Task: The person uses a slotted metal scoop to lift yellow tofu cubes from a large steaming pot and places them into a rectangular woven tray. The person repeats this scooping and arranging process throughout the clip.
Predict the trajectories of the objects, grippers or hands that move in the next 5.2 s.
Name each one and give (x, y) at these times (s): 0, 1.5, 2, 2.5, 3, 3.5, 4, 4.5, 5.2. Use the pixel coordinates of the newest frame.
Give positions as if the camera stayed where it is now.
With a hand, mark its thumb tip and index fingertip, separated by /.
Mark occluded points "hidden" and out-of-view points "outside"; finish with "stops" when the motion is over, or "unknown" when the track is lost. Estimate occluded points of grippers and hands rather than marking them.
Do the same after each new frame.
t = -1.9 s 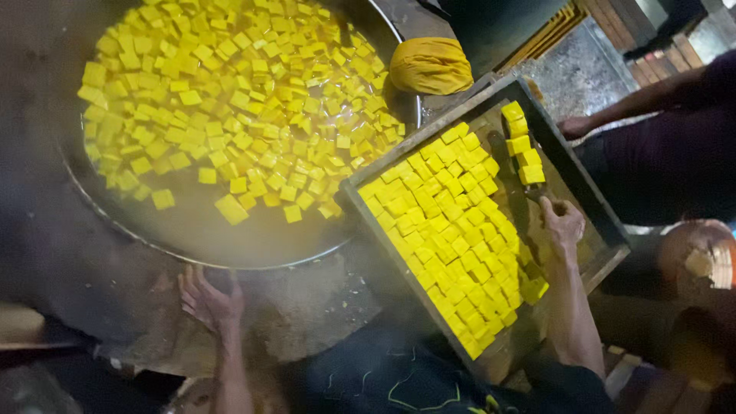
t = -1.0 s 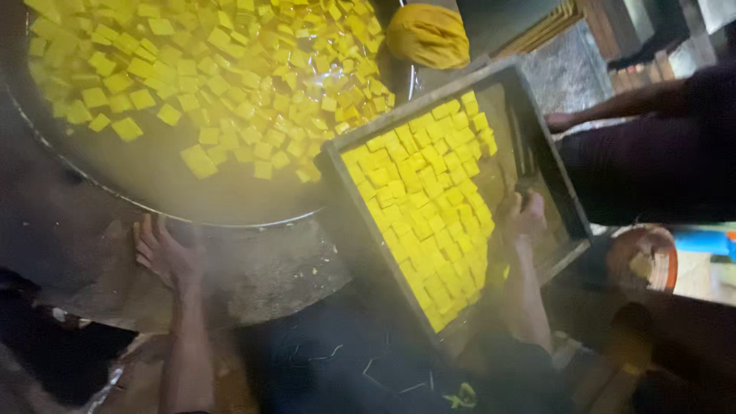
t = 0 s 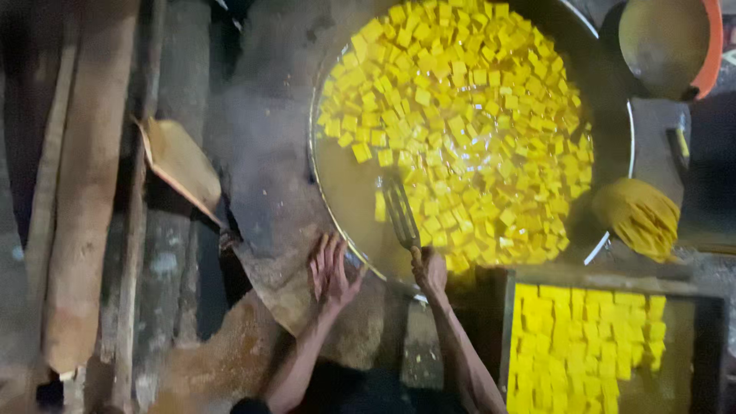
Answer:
slotted metal scoop: (401, 213) (410, 177) (386, 184) (374, 169) (391, 226) (387, 240) (408, 224) (388, 141) (488, 266)
row of yellow tofu cubes: hidden (407, 163) (375, 169) (362, 150) (383, 212) (380, 229) (397, 208) (383, 122) (497, 265)
right hand: (412, 244)/(416, 259) (423, 217)/(427, 224) (405, 203)/(413, 213) (400, 207)/(404, 211) (402, 246)/(413, 255) (405, 265)/(408, 275) (415, 245)/(423, 252) (406, 186)/(409, 189) (509, 329)/(508, 330)

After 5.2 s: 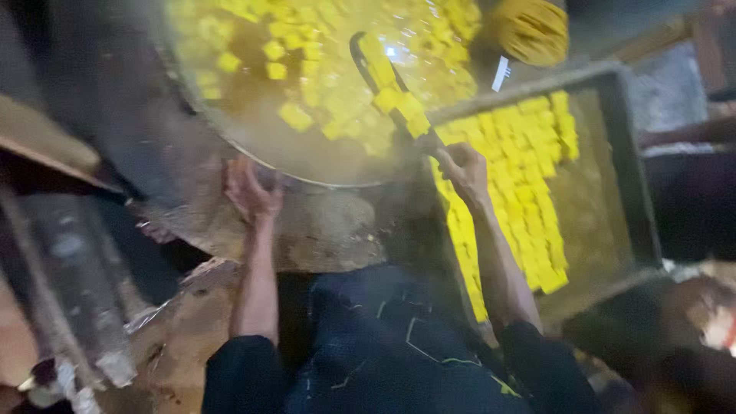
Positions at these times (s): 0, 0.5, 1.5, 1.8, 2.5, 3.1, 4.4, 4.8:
slotted metal scoop: (397, 101) (550, 215) (632, 225) (590, 199) (334, 177) (305, 120) (258, 106) (238, 54)
row of yellow tofu cubes: (392, 87) (555, 195) (577, 247) stops
row of yellow tofu cubes: hidden hidden hidden hidden hidden (291, 101) (230, 82) (218, 31)
left hand: (281, 170)/(248, 156) (306, 186)/(292, 177) (288, 177)/(280, 170) (274, 189)/(260, 181) (271, 198)/(244, 185) (263, 192)/(232, 180) (265, 189)/(232, 174) (258, 184)/(224, 171)
right hand: (439, 154)/(441, 158) (570, 263)/(571, 266) (595, 271)/(616, 270) (569, 241)/(580, 234) (371, 216)/(380, 215) (325, 145)/(334, 148) (288, 133)/(300, 121) (297, 106)/(302, 109)

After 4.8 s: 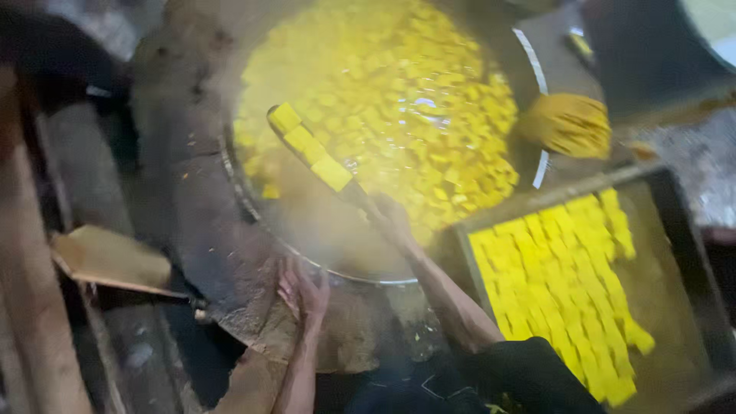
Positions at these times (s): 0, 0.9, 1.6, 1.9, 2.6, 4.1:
slotted metal scoop: (322, 163) (673, 277) (683, 258) (668, 270) (668, 240) (661, 271)
row of yellow tofu cubes: (309, 147) (723, 289) (689, 255) stops
left hand: (324, 267)/(295, 254) (378, 311)/(368, 299) (367, 333)/(355, 327) (365, 333)/(354, 326) (368, 331)/(357, 323) (495, 237)/(487, 229)
right hand: (368, 204)/(370, 204) (680, 319)/(687, 325) (674, 282)/(699, 280) (625, 244)/(642, 246) (672, 265)/(690, 259) (619, 327)/(614, 327)

